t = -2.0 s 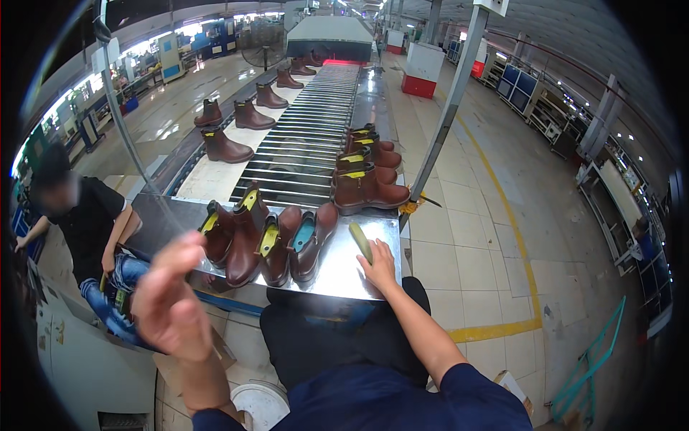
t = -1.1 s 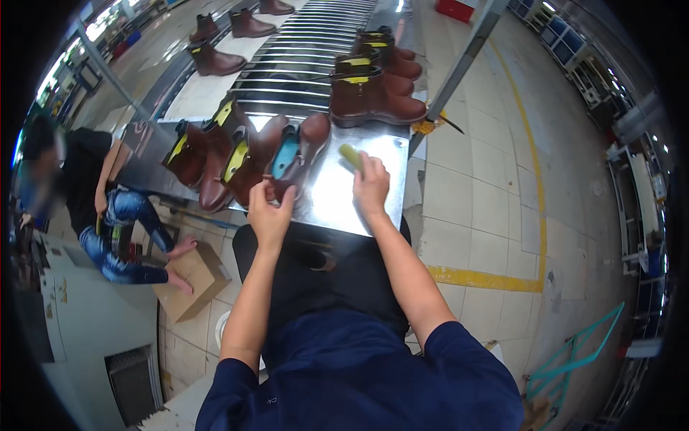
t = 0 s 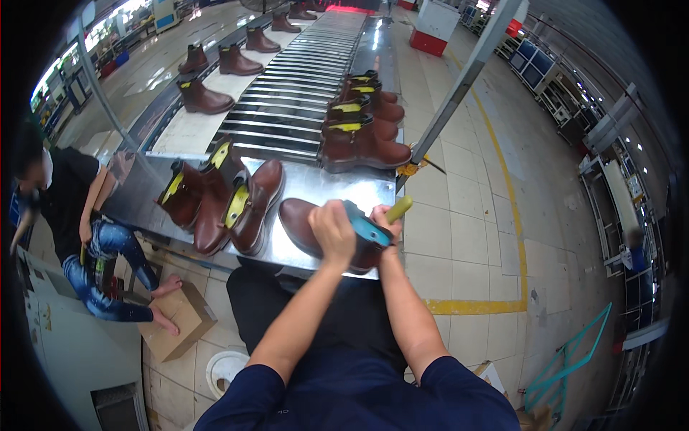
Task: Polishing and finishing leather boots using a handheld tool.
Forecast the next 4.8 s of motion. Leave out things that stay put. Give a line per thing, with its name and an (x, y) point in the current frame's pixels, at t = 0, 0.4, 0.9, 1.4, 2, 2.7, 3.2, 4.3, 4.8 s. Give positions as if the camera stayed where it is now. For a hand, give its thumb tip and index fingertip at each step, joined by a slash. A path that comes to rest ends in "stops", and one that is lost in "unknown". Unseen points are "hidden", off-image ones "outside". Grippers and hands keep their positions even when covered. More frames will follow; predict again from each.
yellow-green handheld rubbing tool: (396, 211) (396, 214) (390, 216) (374, 215) (341, 203) (370, 209) (394, 260) (351, 224) (366, 228)
brown boot with teal last: (336, 232) (339, 275) (296, 281) (300, 289) (294, 279) (310, 265) (334, 240) (298, 272) (312, 273)
left hand: (338, 205)/(342, 210) (356, 289)/(352, 260) (301, 295)/(276, 266) (288, 294)/(284, 273) (294, 297)/(276, 263) (312, 280)/(300, 249) (340, 275)/(319, 221) (295, 322)/(279, 301) (289, 314)/(286, 296)
right hand: (376, 207)/(376, 208) (383, 205)/(380, 203) (376, 210)/(372, 210) (366, 201)/(358, 195) (327, 194)/(326, 197) (358, 199)/(351, 203) (378, 251)/(368, 248) (345, 208)/(327, 203) (362, 217)/(345, 212)

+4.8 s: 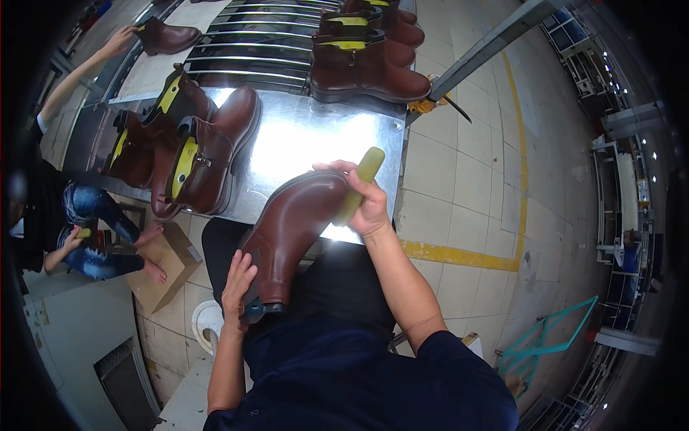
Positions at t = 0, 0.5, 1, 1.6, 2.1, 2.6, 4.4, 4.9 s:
yellow-green handheld rubbing tool: (358, 186) (359, 128) (362, 117) (366, 120) (364, 135) (356, 135) (303, 167) (303, 165)
brown boot with teal last: (289, 237) (295, 248) (202, 399) hidden hidden hidden hidden hidden
brown boot with yellow last: (210, 154) (210, 154) (210, 154) (210, 154) (210, 154) (212, 150) (252, 267) (252, 259)
left hand: (261, 286)/(257, 266) (262, 284)/(272, 266) (218, 416)/(194, 405) unknown
right hand: (354, 172)/(333, 163) (342, 123)/(340, 112) (345, 105)/(344, 104) (350, 108)/(349, 105) (347, 128)/(349, 116) (340, 126)/(341, 117) (290, 144)/(278, 141) (284, 149)/(277, 153)

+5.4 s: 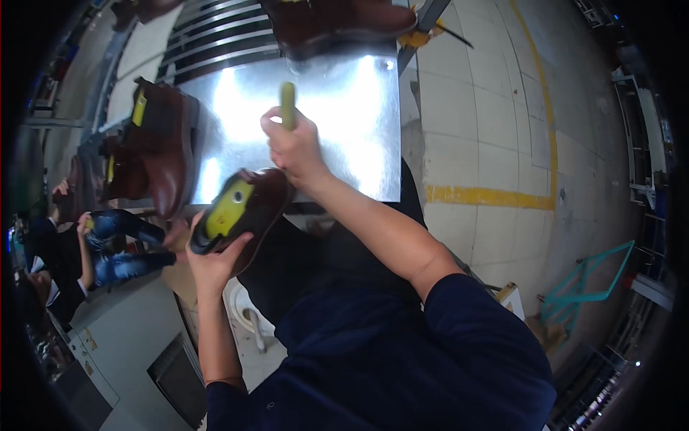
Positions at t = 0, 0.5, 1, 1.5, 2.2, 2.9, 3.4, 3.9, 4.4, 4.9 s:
yellow-green handheld rubbing tool: (287, 116) (401, 143) (321, 117) (208, 95) (371, 126) (387, 131) (386, 131) (385, 209) (381, 183) (325, 49)
brown boot with yellow last: (239, 215) (287, 199) (290, 193) (289, 187) (240, 191) (275, 159) (277, 169) (265, 205) (261, 189) (293, 135)
left hand: (251, 238)/(222, 207) (274, 220)/(279, 199) (278, 225)/(294, 205) (293, 231)/(306, 206) (243, 184)/(213, 183) (194, 139)/(194, 102) (166, 165)/(194, 137) (178, 215)/(197, 201) (178, 201)/(200, 188) (271, 209)/(236, 179)
right hand: (270, 117)/(271, 119) (377, 126)/(364, 111) (285, 111)/(286, 107) (179, 100)/(184, 97) (341, 120)/(341, 114) (365, 114)/(360, 105) (362, 119)/(357, 106) (353, 195)/(354, 182) (352, 161)/(350, 153) (307, 55)/(309, 48)

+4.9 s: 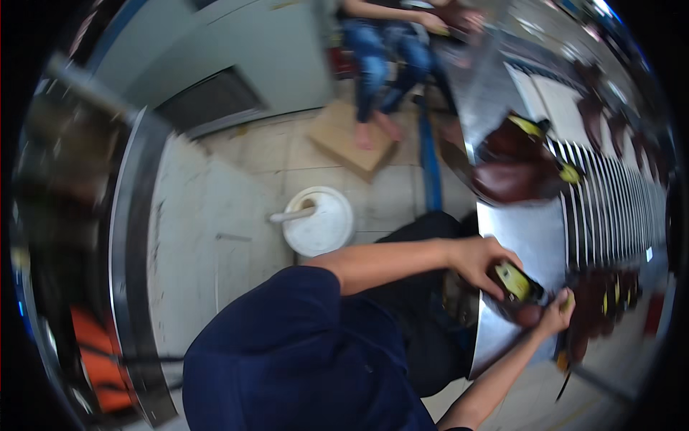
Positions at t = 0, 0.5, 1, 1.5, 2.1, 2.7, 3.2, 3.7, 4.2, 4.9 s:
yellow-green handheld rubbing tool: (564, 303) (555, 284) (554, 284) (551, 292) (516, 319) (525, 325) (533, 317) (534, 303) (547, 301) (533, 361)
brown boot with yellow last: (515, 291) (216, 207) (78, 252) hidden hidden hidden hidden hidden hidden hidden
brown boot with yellow last: (522, 180) (522, 180) (522, 180) (522, 180) (527, 178) (447, 259) (443, 267) (438, 278) (467, 277) (496, 300)
left hand: (492, 301)/(517, 275) (228, 245)/(192, 213) (64, 238)/(56, 252) (66, 190)/(58, 201) (534, 176)/(525, 138) (431, 273)/(455, 236) (432, 283)/(453, 242) (432, 280)/(454, 253) (466, 274)/(486, 261) (491, 292)/(510, 300)
right hand: (561, 291)/(565, 290) (554, 285)/(561, 276) (553, 285)/(558, 278) (545, 288)/(554, 280) (517, 317)/(527, 308) (524, 308)/(532, 302) (544, 307)/(536, 304) (549, 293)/(541, 291) (552, 285)/(542, 287) (545, 349)/(541, 341)

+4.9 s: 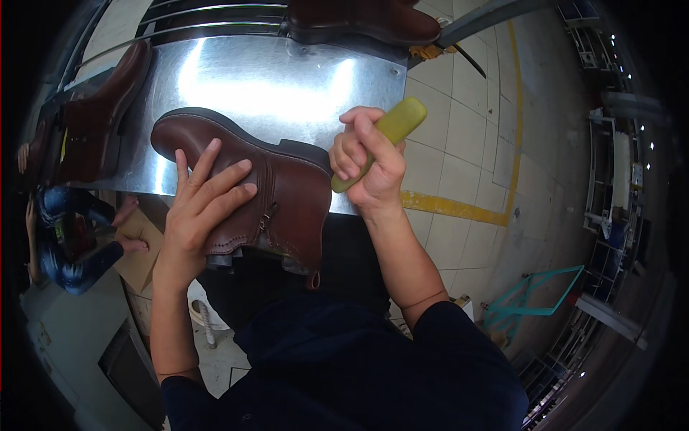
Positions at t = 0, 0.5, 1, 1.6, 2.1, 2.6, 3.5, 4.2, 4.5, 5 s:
yellow-green handheld rubbing tool: (378, 144) (283, 88) (266, 104) (323, 135) (361, 149) (375, 149) (360, 86) (286, 61) stops
brown boot with yellow last: (256, 194) (247, 183) (200, 179) (249, 193) (267, 198) (271, 203) (244, 189) outside outside outside
left hand: (236, 215)/(252, 186) (252, 215)/(245, 182) (248, 223)/(197, 204) (241, 264)/(234, 256) (238, 264)/(246, 252) (238, 268)/(254, 252) (251, 233)/(218, 200) outside outside outside
right hand: (365, 117)/(348, 120) (253, 71)/(251, 77) (243, 76)/(247, 67) (296, 137)/(280, 82) (348, 144)/(334, 96) (360, 142)/(356, 98) (337, 71)/(335, 49) (259, 53)/(257, 42) stops

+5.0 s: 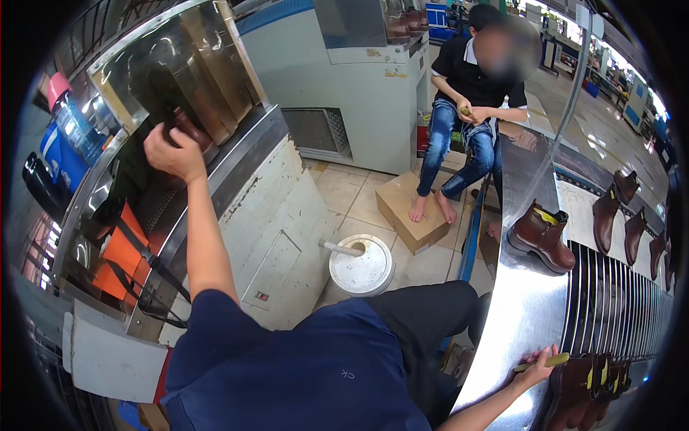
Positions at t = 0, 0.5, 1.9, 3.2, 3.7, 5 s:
yellow-green handheld rubbing tool: (543, 363) (543, 370) (546, 363) (550, 360) (534, 357) (525, 368)
brown boot with yellow last: (541, 237) (541, 237) (546, 234) (506, 329) (485, 324) (480, 317)
left hand: (186, 127)/(169, 127) (229, 121)/(227, 118) (514, 222)/(517, 205) (471, 319)/(498, 292) (455, 309)/(473, 301) (469, 304)/(473, 291)
right hand: (549, 348)/(555, 344) (551, 353)/(558, 349) (548, 351)/(551, 350) (551, 347)/(546, 349) (548, 347)/(543, 341) (537, 354)/(527, 352)

